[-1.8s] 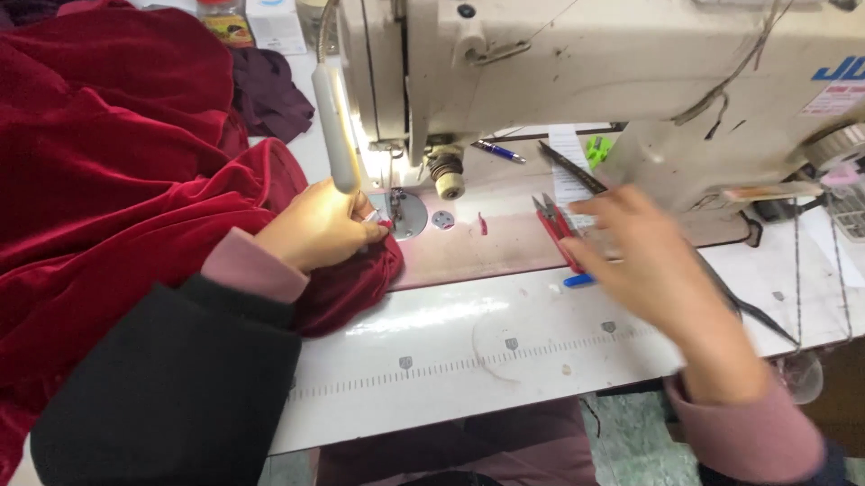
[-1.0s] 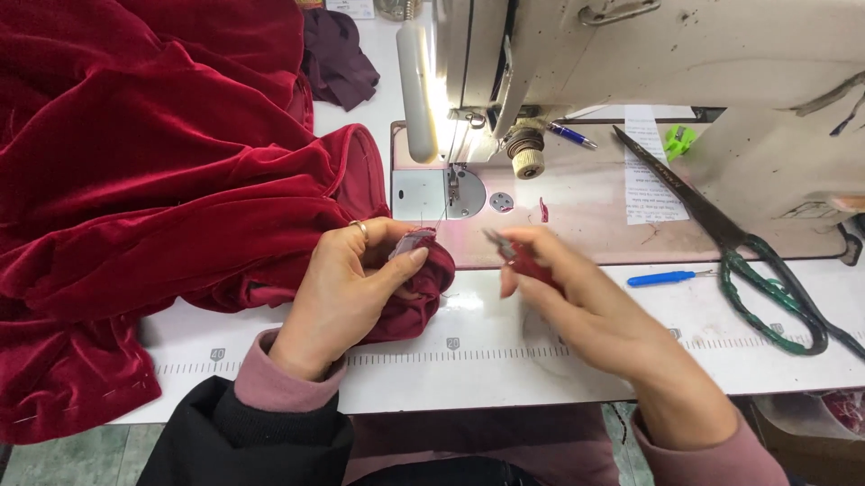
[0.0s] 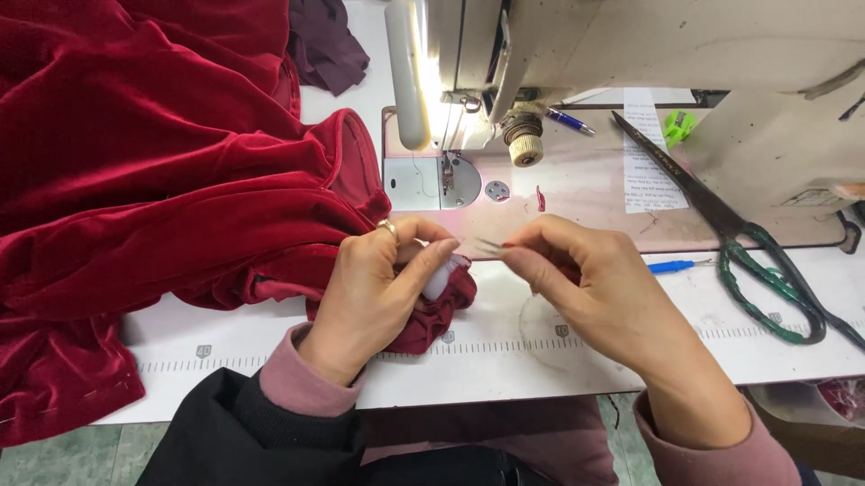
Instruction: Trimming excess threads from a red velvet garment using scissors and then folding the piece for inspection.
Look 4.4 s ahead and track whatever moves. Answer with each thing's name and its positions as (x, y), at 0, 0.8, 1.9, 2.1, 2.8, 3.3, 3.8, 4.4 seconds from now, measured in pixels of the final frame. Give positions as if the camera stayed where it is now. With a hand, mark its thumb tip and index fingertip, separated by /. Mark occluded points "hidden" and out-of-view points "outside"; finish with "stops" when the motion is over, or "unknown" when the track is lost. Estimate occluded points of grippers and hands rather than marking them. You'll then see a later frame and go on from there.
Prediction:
red velvet garment: (182, 203) (195, 206) (207, 201) (231, 183) (300, 171) (193, 195) (171, 213) (164, 210)
red thread snips: (511, 252) (503, 264) (633, 220) (630, 208) stops
large green-handled scissors: (730, 227) (730, 227) (730, 227) (730, 227) (758, 227) (747, 228) (707, 287) (609, 306)
left hand: (454, 249)/(454, 253) (453, 236)/(459, 246) (462, 267)/(468, 270) (466, 273)/(471, 272) (458, 291)/(458, 271) (459, 273)/(462, 268) (448, 268)/(453, 265) (443, 272)/(456, 261)
right hand: (506, 252)/(512, 272) (502, 262)/(505, 282) (616, 224)/(631, 193) (675, 221)/(681, 184) (767, 274)/(754, 202) (765, 281)/(762, 216) (687, 316)/(712, 296) (599, 341)/(622, 303)

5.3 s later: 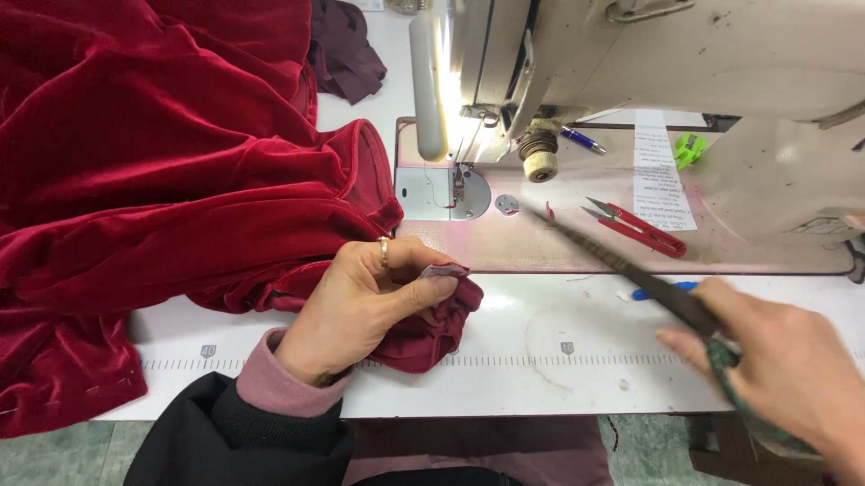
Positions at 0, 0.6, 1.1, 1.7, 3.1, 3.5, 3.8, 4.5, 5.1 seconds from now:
red velvet garment: (184, 205) (193, 208) (194, 211) (195, 206) (239, 181) (239, 187) (211, 199) (156, 230) (171, 245)
large green-handled scissors: (689, 313) (752, 259) (740, 248) (674, 329) (767, 288) (752, 254) (735, 248) (727, 252) (727, 252)
left hand: (454, 283)/(462, 275) (450, 274)/(463, 275) (453, 277)/(462, 281) (454, 279)/(463, 282) (462, 286)/(473, 285) (469, 313)/(478, 289) (465, 341)/(460, 298) (470, 397)/(443, 351) (455, 427)/(447, 424)
right hand: (657, 346)/(689, 326) (718, 280)/(755, 255) (723, 276)/(747, 251) (666, 373)/(684, 317) (726, 323)/(776, 304) (753, 294)/(767, 251) (734, 286)/(753, 237) (473, 364)/(453, 344) (471, 413)/(461, 409)

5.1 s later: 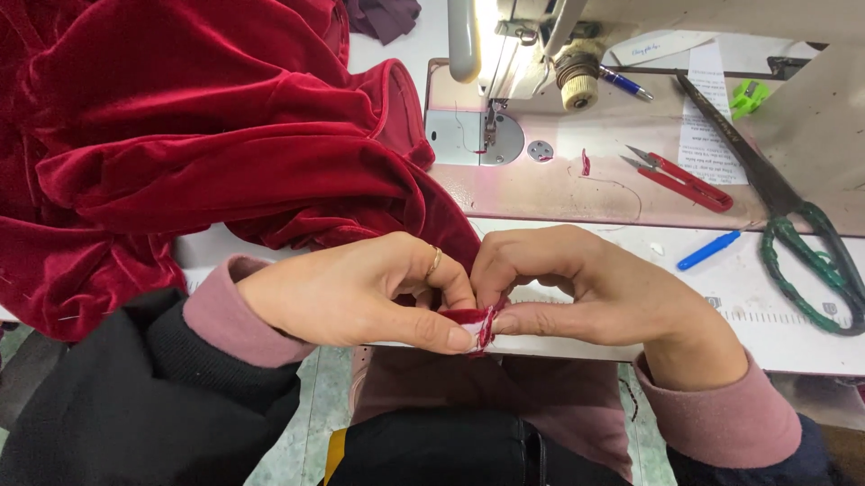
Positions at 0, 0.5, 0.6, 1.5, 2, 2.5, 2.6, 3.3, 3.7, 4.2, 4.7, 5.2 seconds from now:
red velvet garment: (210, 142) (211, 143) (211, 145) (208, 149) (207, 146) (201, 140) (202, 134) (186, 104) (186, 108) (197, 104) (226, 112) (227, 122)
left hand: (475, 343)/(467, 344) (477, 331)/(474, 341) (478, 329)/(466, 344) (441, 337)/(431, 330) (445, 324)/(434, 312) (441, 314)/(431, 309) (440, 302)/(434, 305) (442, 214)/(453, 190) (444, 225)/(448, 210) (473, 237)/(468, 217) (485, 242)/(491, 236) (491, 243)/(485, 222)
right hand: (492, 326)/(481, 327) (483, 320)/(481, 319) (480, 322)/(483, 320) (467, 325)/(468, 316) (466, 306)/(479, 308) (469, 303)/(472, 292) (471, 299)/(470, 284) (472, 255)/(483, 254) (471, 263)/(480, 273) (497, 250)/(488, 213) (569, 203)/(571, 226) (497, 277)/(489, 228)

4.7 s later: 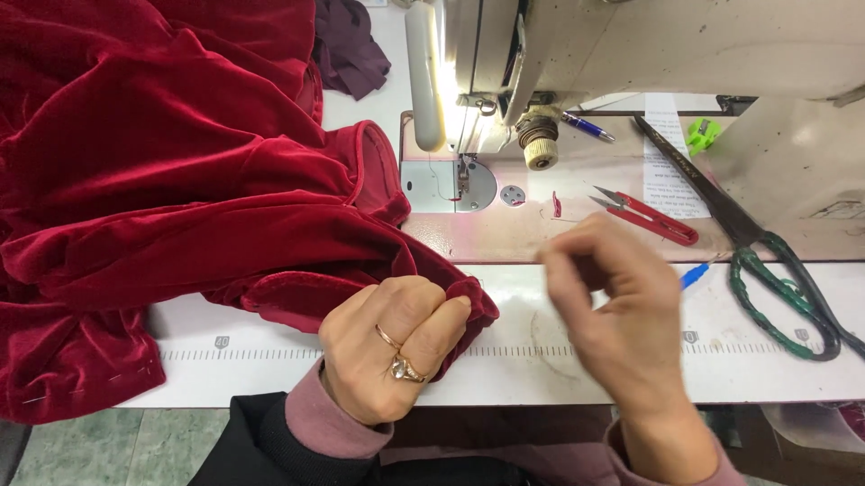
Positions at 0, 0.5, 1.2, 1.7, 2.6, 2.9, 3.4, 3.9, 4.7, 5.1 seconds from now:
red velvet garment: (189, 203) (194, 209) (190, 210) (188, 218) (198, 217) (192, 218) (194, 218) (189, 224) (244, 210) (201, 220)
red thread snips: (647, 216) (647, 216) (647, 216) (647, 216) (647, 216) (647, 216) (647, 216) (647, 216) (647, 216) (626, 207)
left hand: (457, 306)/(461, 301) (462, 307)/(456, 286) (467, 323)/(456, 283) (461, 303)/(451, 309) (396, 307)/(402, 291) (478, 341)/(456, 302) (458, 308)/(464, 295) (456, 323)/(438, 297) (433, 261)/(426, 270) (413, 246)/(411, 259)
right hand: (538, 258)/(541, 281) (473, 335)/(462, 286) (488, 304)/(471, 288) (481, 322)/(473, 307) (479, 314)/(480, 307) (479, 314)/(475, 300) (472, 328)/(467, 297) (490, 305)/(488, 302) (591, 234)/(586, 215) (639, 233)/(612, 190)

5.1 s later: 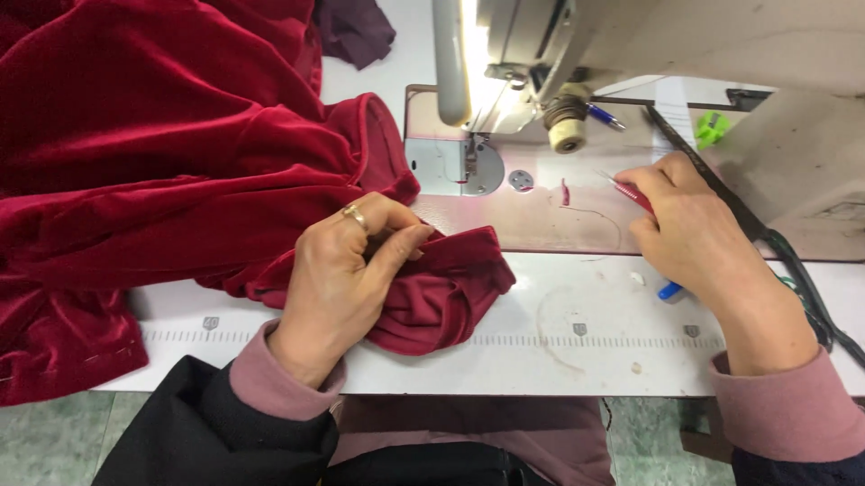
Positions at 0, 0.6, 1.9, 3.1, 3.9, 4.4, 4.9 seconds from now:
red velvet garment: (196, 186) (146, 190) (208, 168) (89, 141) hidden outside outside
red thread snips: (637, 197) (463, 276) (630, 206) (644, 220) stops
left hand: (424, 227)/(420, 240) (414, 221)/(404, 240) (491, 444)/(452, 381) (134, 183)/(122, 129) unknown
right hand: (646, 224)/(621, 179) (453, 289)/(468, 261) (611, 213)/(625, 191) (479, 327)/(511, 347) (591, 387)/(566, 331) outside/(581, 458) outside

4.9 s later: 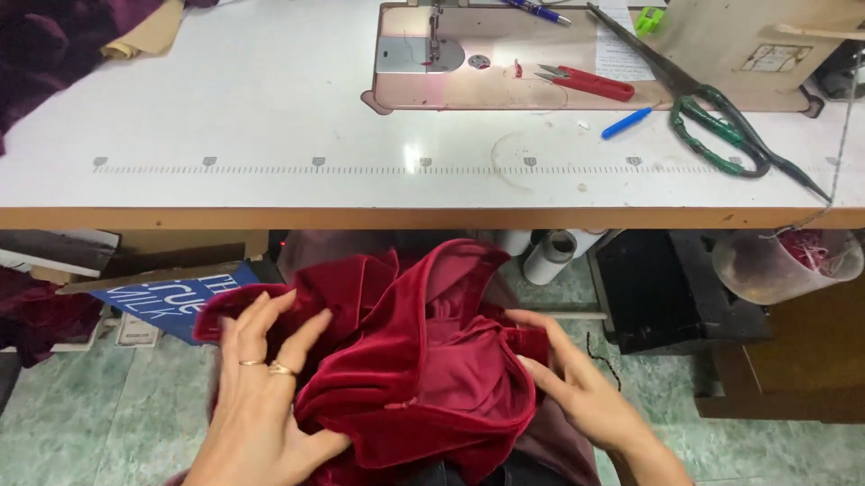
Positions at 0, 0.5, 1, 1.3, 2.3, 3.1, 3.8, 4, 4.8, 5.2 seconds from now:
red velvet garment: (392, 364) (493, 363) (417, 375) (416, 378) (428, 355) (427, 357) (406, 354) (403, 354) (360, 383) (338, 381)
left hand: (340, 426)/(321, 310) (353, 382)/(377, 321) (254, 425)/(301, 397) (270, 436)/(307, 384) (325, 457)/(318, 374) (326, 449)/(317, 376) unknown
right hand: (519, 357)/(504, 320) (675, 320)/(642, 309) (531, 311)/(517, 324) (510, 322)/(500, 253) (589, 408)/(583, 391) (521, 423)/(528, 425) (833, 241)/(849, 238) (794, 279)/(788, 236) (420, 384)/(424, 393) (333, 441)/(344, 417)

